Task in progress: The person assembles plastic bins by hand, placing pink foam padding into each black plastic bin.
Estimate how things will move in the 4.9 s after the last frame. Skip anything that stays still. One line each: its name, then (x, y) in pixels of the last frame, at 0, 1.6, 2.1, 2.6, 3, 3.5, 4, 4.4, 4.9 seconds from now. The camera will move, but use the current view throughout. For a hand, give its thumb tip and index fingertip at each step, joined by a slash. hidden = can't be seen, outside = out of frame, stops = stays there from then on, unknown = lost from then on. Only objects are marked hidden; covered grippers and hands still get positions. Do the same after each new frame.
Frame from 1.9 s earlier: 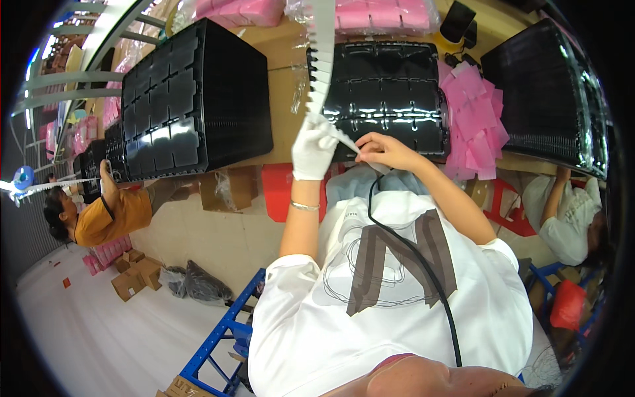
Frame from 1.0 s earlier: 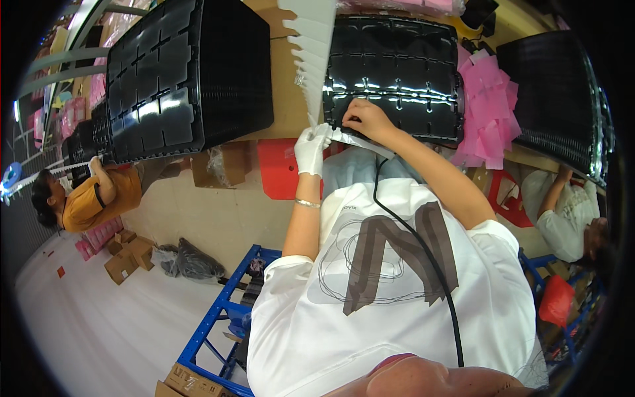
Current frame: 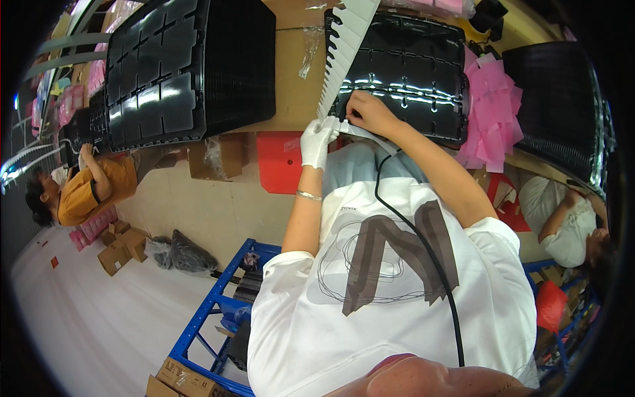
long white adhesive tab strip: (340, 60) (366, 33) (411, 69) (410, 74) (410, 69) (404, 63) (391, 38) (273, 18) (273, 30)
left hand: (332, 120)/(333, 123) (341, 98)/(340, 100) (338, 103)/(338, 105) (340, 105)/(340, 107) (338, 106)/(339, 107) (340, 103)/(341, 106) (354, 90)/(355, 93) (348, 93)/(350, 98) (344, 92)/(346, 96)
right hand: (351, 120)/(353, 116) (353, 25)/(354, 21) (350, 25)/(353, 22) (350, 28)/(355, 23) (351, 28)/(354, 25) (360, 34)/(361, 33) (371, 101)/(372, 98) (447, 41)/(450, 41) (447, 38)/(450, 37)

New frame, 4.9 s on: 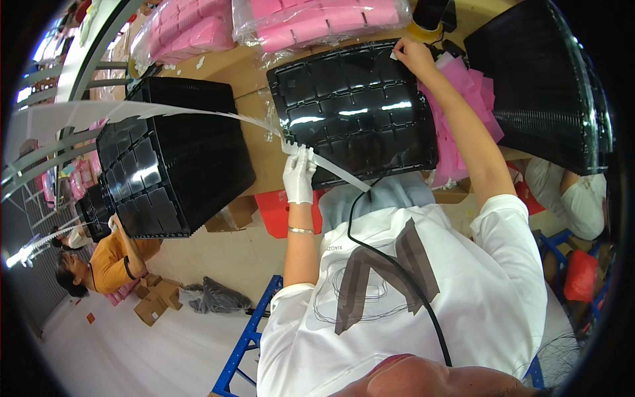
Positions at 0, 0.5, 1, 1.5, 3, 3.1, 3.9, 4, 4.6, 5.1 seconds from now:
long white adhesive tab strip: (223, 114) (230, 123) (239, 117) (261, 89) (285, 132) (285, 133) (284, 184) (271, 203) (245, 171) (245, 171)
small white adhesive tab: (394, 56) (395, 57) (395, 55) (401, 88) hidden hidden hidden hidden hidden hidden
left hand: (303, 152)/(307, 155) (309, 153)/(311, 155) (311, 153)/(314, 153) (325, 155)/(322, 154) (347, 161)/(347, 157) (348, 161)/(348, 159) (348, 193)/(344, 193) (338, 201)/(334, 198) (312, 203)/(326, 193) (277, 139)/(290, 143)
right hand: (395, 53)/(399, 51) (395, 61)/(400, 58) (395, 53)/(399, 51) (400, 83)/(398, 83) (420, 148)/(424, 146) (419, 150)/(423, 148) (471, 191)/(477, 188) (461, 202)/(463, 201) (347, 24)/(340, 15) (345, 26)/(336, 13)

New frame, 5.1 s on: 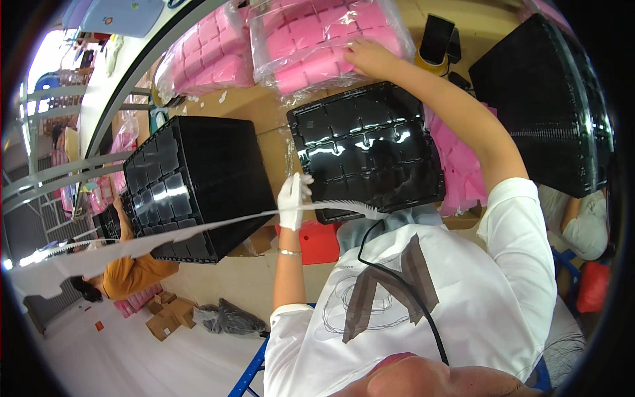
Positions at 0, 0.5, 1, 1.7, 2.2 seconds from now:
pink slotted foam sheet: (325, 50) (326, 50) (352, 108) (346, 106) (344, 87)
left hand: (296, 176)/(308, 179) (363, 100)/(349, 75) (263, 149)/(288, 130) (312, 142)/(311, 135) (328, 151)/(321, 140)
right hand: (356, 67)/(348, 54) (338, 39)/(338, 33) (388, 154)/(388, 148) (380, 145)/(391, 136) (379, 68)/(379, 62)

